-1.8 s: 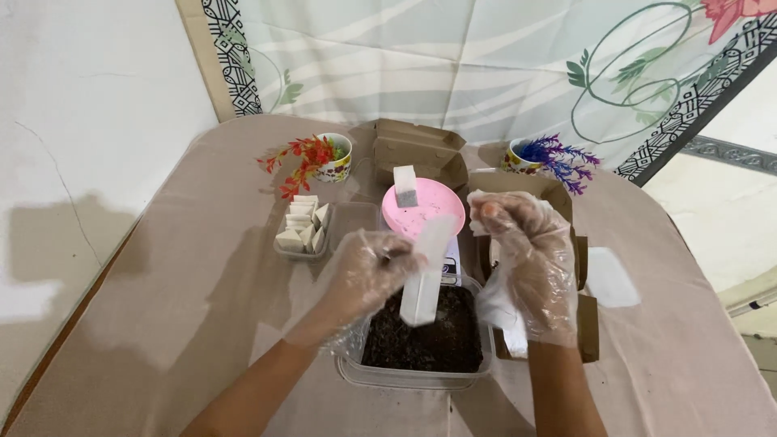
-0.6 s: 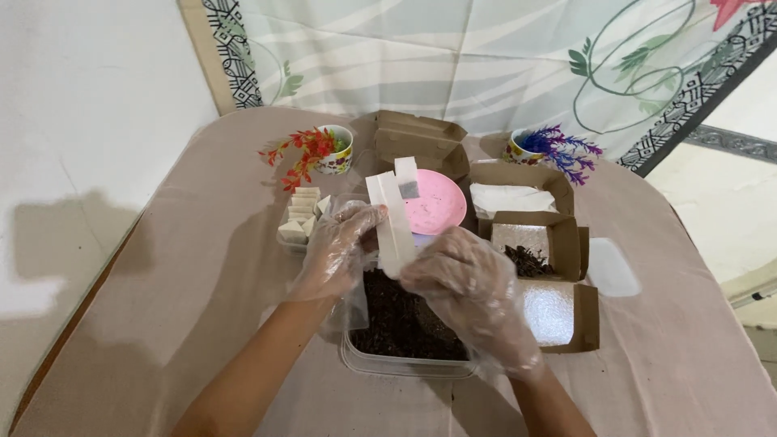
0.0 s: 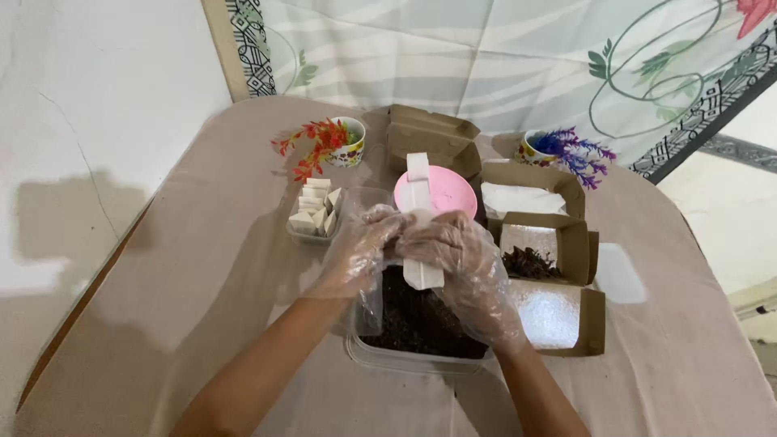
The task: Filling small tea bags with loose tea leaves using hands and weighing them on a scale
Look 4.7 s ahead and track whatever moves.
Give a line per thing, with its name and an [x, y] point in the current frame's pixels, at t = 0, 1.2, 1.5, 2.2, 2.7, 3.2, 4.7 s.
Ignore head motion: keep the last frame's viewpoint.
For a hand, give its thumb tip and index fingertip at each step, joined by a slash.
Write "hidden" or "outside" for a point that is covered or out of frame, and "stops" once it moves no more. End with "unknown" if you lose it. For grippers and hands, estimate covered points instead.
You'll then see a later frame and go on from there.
white paper tea bag: [420, 243] [441, 254] [439, 261] [454, 258] [456, 254] [451, 236] [442, 203]
left hand: [411, 221]/[410, 223] [400, 218]/[429, 223] [431, 242]/[433, 229] [438, 261]/[447, 251] [452, 266]/[450, 254] [450, 258]/[439, 243] [437, 230]/[435, 213]
right hand: [438, 270]/[440, 237] [447, 236]/[449, 236] [452, 233]/[451, 226] [458, 231]/[472, 226] [465, 228]/[472, 223] [450, 233]/[452, 226] [440, 231]/[441, 221]

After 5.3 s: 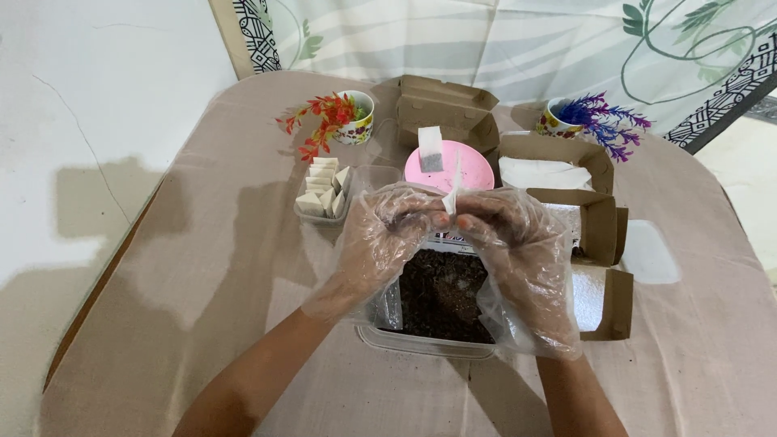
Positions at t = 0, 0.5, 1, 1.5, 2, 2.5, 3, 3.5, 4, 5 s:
white paper tea bag: [454, 192] [440, 191] [445, 189] [444, 187] [445, 188] [446, 189] [447, 190] [446, 190] [445, 192] [452, 210]
left hand: [443, 213]/[441, 200] [442, 208]/[437, 198] [445, 212]/[442, 197] [446, 224]/[438, 203] [443, 229]/[438, 202] [450, 229]/[441, 202] [452, 221]/[440, 207] [448, 217]/[440, 209] [454, 217]/[442, 214] [445, 227]/[436, 229]
right hand: [457, 218]/[455, 205] [448, 218]/[447, 210] [449, 215]/[451, 203] [453, 215]/[452, 210] [448, 213]/[448, 210] [447, 216]/[449, 212] [448, 215]/[449, 213] [454, 211]/[449, 218] [461, 207]/[458, 228] [478, 221]/[464, 217]

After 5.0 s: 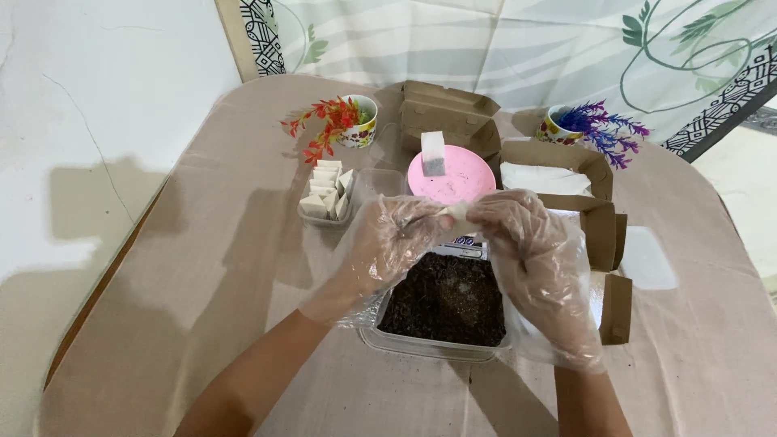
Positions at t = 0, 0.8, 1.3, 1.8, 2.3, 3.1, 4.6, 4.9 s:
white paper tea bag: [458, 212] [458, 215] [472, 205] [464, 209] [463, 208] [466, 209] [452, 187] [450, 190]
left hand: [450, 230]/[441, 231] [457, 238]/[452, 229] [449, 210]/[463, 202] [451, 200]/[457, 198] [436, 209]/[451, 203] [453, 218]/[464, 206] [425, 193]/[439, 182] [429, 193]/[432, 195]
right hand: [483, 224]/[469, 220] [469, 247]/[478, 225] [481, 228]/[490, 206] [452, 229]/[475, 214] [455, 226]/[478, 230] [460, 226]/[467, 221] [510, 274]/[462, 257] [473, 297]/[464, 291]

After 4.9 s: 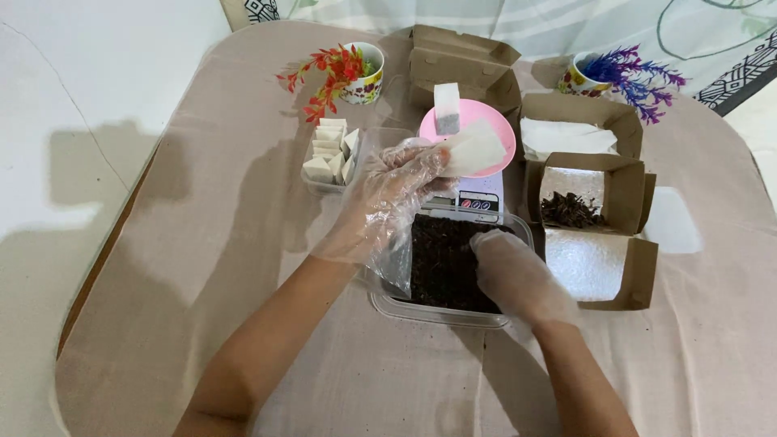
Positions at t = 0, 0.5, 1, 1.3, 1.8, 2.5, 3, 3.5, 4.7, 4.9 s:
white paper tea bag: [471, 148] [472, 151] [469, 149] [467, 149] [469, 151] [471, 158] [476, 180] [484, 216] [488, 223] [482, 212]
left hand: [448, 152]/[450, 155] [443, 156]/[451, 160] [441, 154]/[443, 155] [441, 153]/[445, 156] [438, 159]/[448, 161] [445, 165]/[453, 166] [449, 177]/[458, 178] [466, 207]/[451, 224] [465, 218]/[474, 220] [464, 209]/[463, 211]
right hand: [487, 262]/[476, 256] [465, 264]/[463, 252] [483, 278]/[480, 264] [473, 278]/[479, 250] [461, 273]/[463, 249] [466, 260]/[468, 254] [489, 255]/[482, 238] [521, 229]/[519, 216] [528, 236]/[534, 224] [527, 235]/[520, 227]

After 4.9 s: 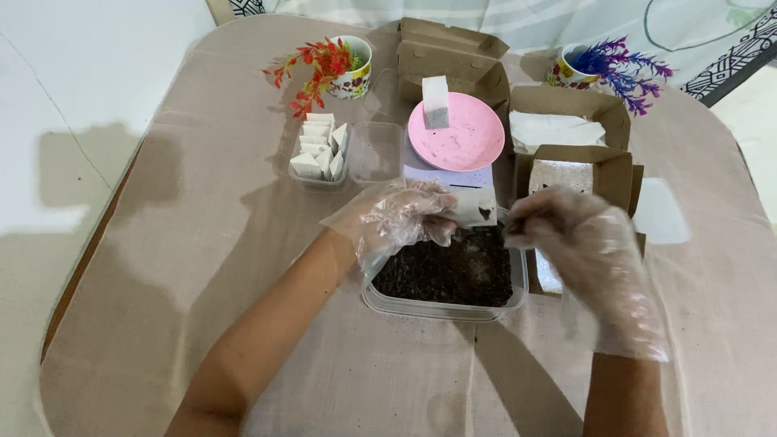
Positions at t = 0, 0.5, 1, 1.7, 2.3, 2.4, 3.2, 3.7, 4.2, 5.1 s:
white paper tea bag: [471, 206] [470, 196] [468, 196] [474, 221] [476, 226] [477, 225] [470, 203] [470, 212] stops
left hand: [453, 204]/[453, 205] [455, 205]/[459, 188] [448, 190]/[455, 190] [451, 210]/[449, 217] [460, 219]/[464, 219] [461, 212]/[462, 217] [458, 198]/[464, 194] [450, 200]/[451, 205] [457, 209]/[459, 209] [466, 218]/[475, 214]
right hand: [516, 229]/[509, 221] [456, 271]/[456, 241] [463, 256]/[454, 247] [497, 233]/[496, 218] [509, 231]/[501, 220] [512, 223]/[506, 217] [462, 259]/[454, 249] [503, 239]/[500, 223] [499, 233]/[498, 218] [483, 223]/[487, 217]

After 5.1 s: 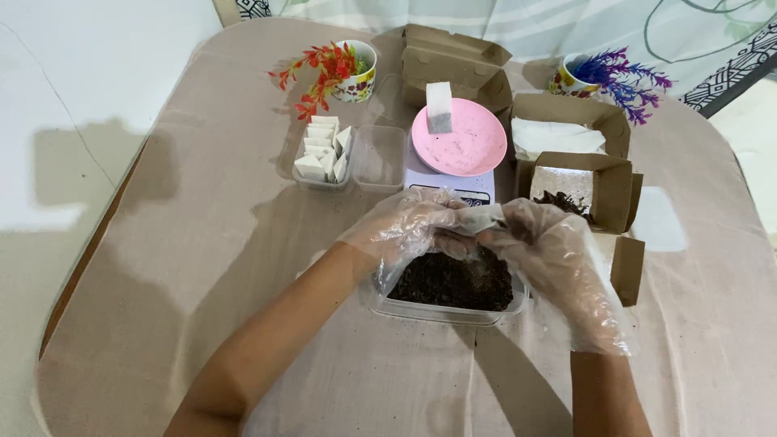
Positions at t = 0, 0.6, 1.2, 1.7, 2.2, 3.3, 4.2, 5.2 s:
white paper tea bag: [477, 220] [489, 208] [484, 236] [482, 216] [481, 212] [458, 225] [465, 201] [486, 206]
left hand: [469, 222]/[478, 218] [476, 235]/[478, 227] [480, 244]/[475, 236] [480, 233]/[477, 233] [472, 207]/[471, 213] [452, 200]/[450, 193] [490, 216]/[474, 197] [472, 220]/[460, 206]
right hand: [486, 227]/[490, 221] [488, 226]/[499, 217] [485, 226]/[482, 208] [473, 234]/[486, 205] [460, 235]/[472, 219] [477, 240]/[462, 234] [477, 212]/[478, 218] [496, 210]/[497, 197]

